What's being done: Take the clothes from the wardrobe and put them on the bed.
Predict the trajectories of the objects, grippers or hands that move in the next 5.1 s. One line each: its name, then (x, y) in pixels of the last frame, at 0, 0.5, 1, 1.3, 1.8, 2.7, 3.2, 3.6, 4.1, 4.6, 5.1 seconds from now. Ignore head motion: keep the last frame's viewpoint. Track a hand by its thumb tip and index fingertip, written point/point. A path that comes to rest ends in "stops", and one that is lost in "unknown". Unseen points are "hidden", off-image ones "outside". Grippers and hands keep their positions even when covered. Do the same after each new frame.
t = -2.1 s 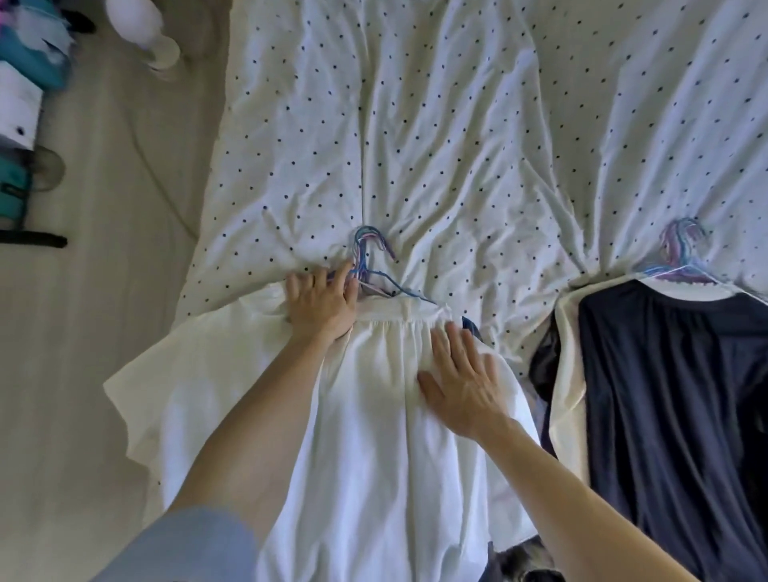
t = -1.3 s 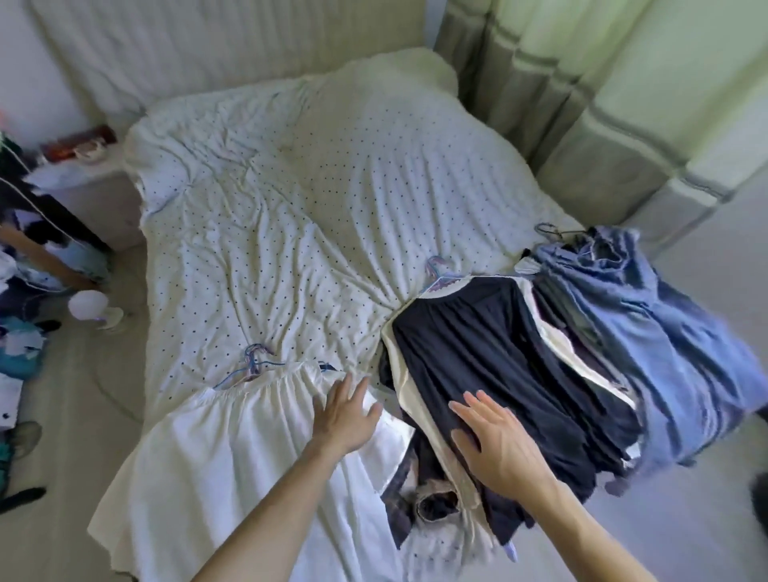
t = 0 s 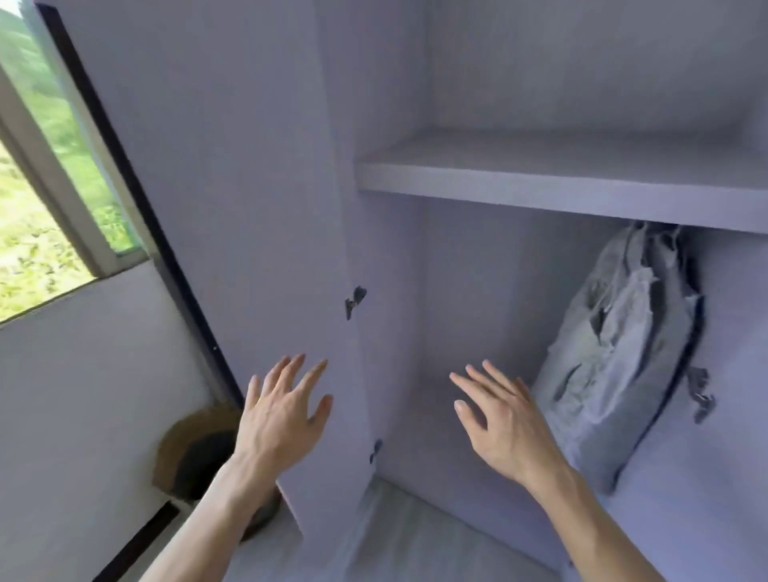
white thin-strap dress on wire hanger: (578, 354) (578, 354) (578, 354) (578, 354) (565, 339) (525, 370) (469, 364) (414, 431) outside outside outside
left hand: (328, 392)/(321, 354) (462, 280)/(470, 242) (520, 196)/(519, 159) (523, 200)/(519, 161) (522, 201)/(518, 163) (510, 217)/(508, 176) (460, 284)/(472, 283) (356, 319)/(372, 319) outside unknown
right hand: (462, 401)/(453, 379) (587, 386)/(591, 356) (612, 299)/(633, 286) (611, 278)/(624, 275) (597, 277)/(594, 262) (549, 314)/(548, 297) (461, 353)/(456, 341) (426, 329)/(437, 307) (121, 366)/(174, 279) outside outside

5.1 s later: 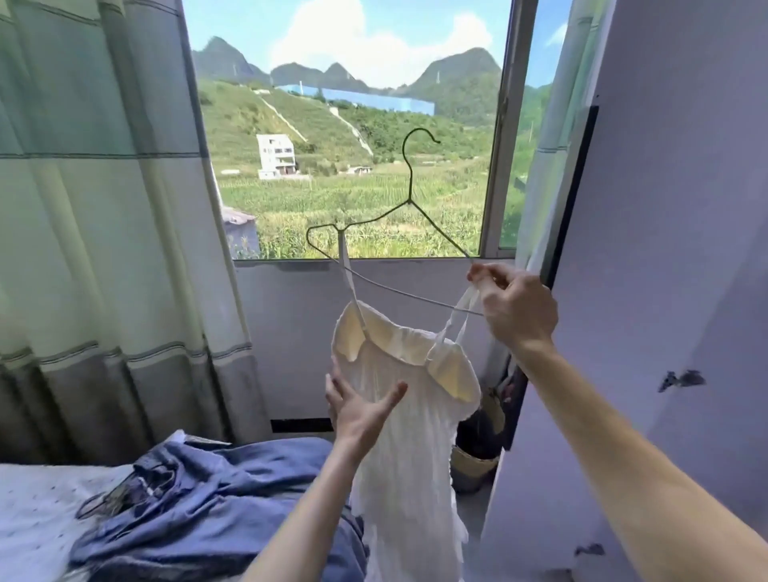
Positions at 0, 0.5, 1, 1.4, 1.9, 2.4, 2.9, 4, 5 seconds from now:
white thin-strap dress on wire hanger: (406, 450) (462, 431) (425, 539) outside hidden hidden hidden hidden hidden
left hand: (407, 383)/(334, 357) (448, 422)/(430, 418) (397, 439)/(380, 446) outside unknown
right hand: (477, 262)/(472, 272) (673, 265)/(656, 279) (517, 364)/(518, 376) (253, 474)/(260, 478) outside unknown

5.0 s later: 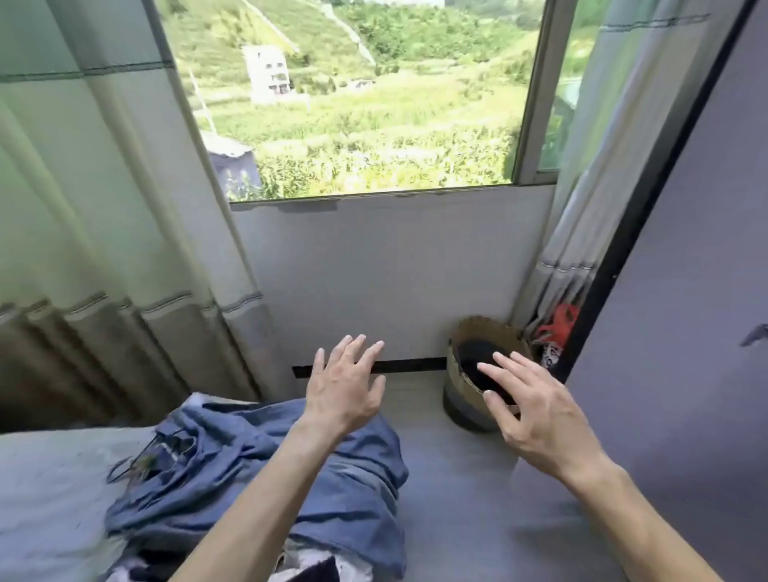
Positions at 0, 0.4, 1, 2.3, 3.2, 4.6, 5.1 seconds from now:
left hand: (381, 373)/(379, 336) (546, 322)/(561, 288) outside outside outside (75, 440)/(2, 446) (216, 559)/outside
right hand: (490, 396)/(482, 369) (700, 422)/(701, 393) outside outside outside (327, 196)/(349, 214) (278, 192)/(296, 236)

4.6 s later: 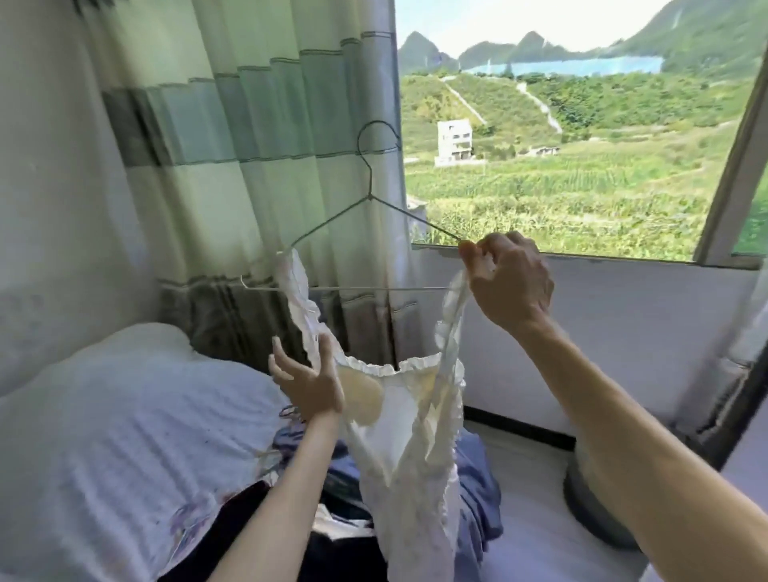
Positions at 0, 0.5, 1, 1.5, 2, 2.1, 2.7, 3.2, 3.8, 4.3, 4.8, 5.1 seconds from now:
floral ruffle-strap dress on wire hanger: (408, 462) (415, 519) outside outside outside outside outside outside outside hidden hidden hidden
left hand: (323, 334)/(283, 338) (347, 453)/(282, 429) (245, 574)/(249, 564) unknown
right hand: (463, 241)/(475, 254) (439, 236)/(442, 260) (302, 289)/(314, 314) outside outside outside outside outside (292, 510)/(291, 488) (694, 465)/(707, 446) outside unknown

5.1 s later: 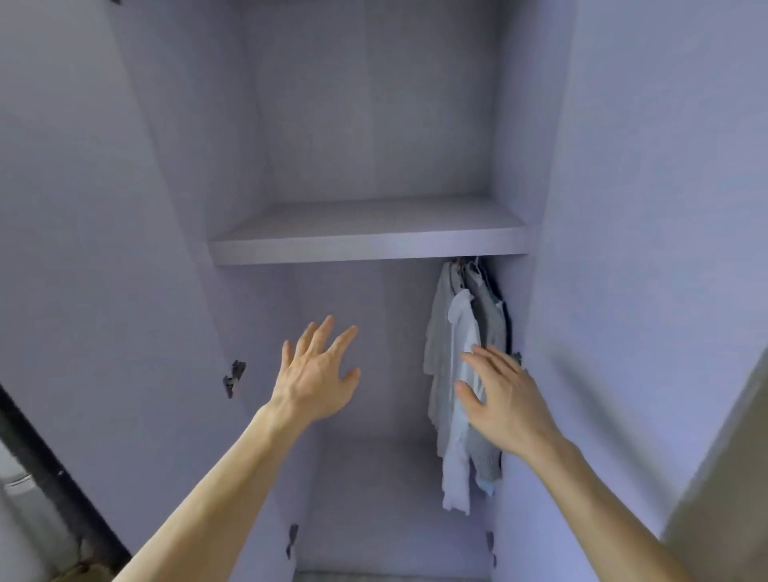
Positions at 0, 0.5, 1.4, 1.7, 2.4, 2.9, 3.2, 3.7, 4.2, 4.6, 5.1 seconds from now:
white ruffled blouse on pink hanger: (457, 390) (457, 390) (441, 355) (433, 348) (412, 346) (377, 371) (313, 464) outside hidden hidden hidden
left hand: (356, 365)/(354, 320) (388, 280)/(385, 236) (383, 256)/(376, 227) (382, 254)/(375, 226) (380, 254)/(374, 227) (355, 331)/(365, 334) (276, 374)/(289, 376) outside unknown
right hand: (461, 379)/(463, 352) (471, 336)/(482, 322) (447, 314)/(449, 312) (446, 308)/(442, 291) (408, 307)/(406, 307) (358, 386)/(360, 383) (301, 405)/(304, 399) outside unknown

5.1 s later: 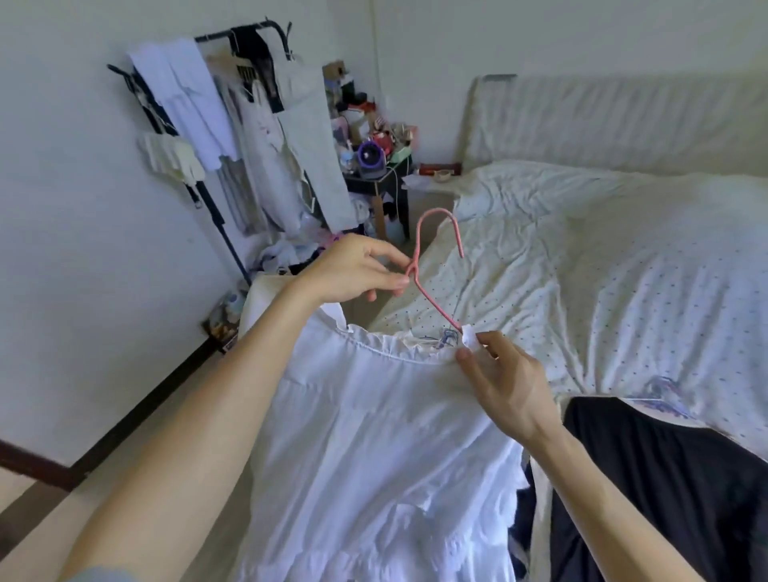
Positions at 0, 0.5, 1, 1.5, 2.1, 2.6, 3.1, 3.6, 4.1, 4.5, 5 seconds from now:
white ruffled blouse on pink hanger: (384, 462) (404, 360) (424, 401) (424, 401) (424, 401) hidden hidden hidden hidden hidden hidden
left hand: (409, 279)/(413, 271) (428, 290)/(430, 287) (419, 373)/(417, 357) (418, 369)/(419, 353) (760, 519)/(763, 494) unknown
right hand: (463, 347)/(472, 342) (473, 364)/(480, 346) (441, 401)/(459, 391) (468, 405)/(472, 395) outside unknown

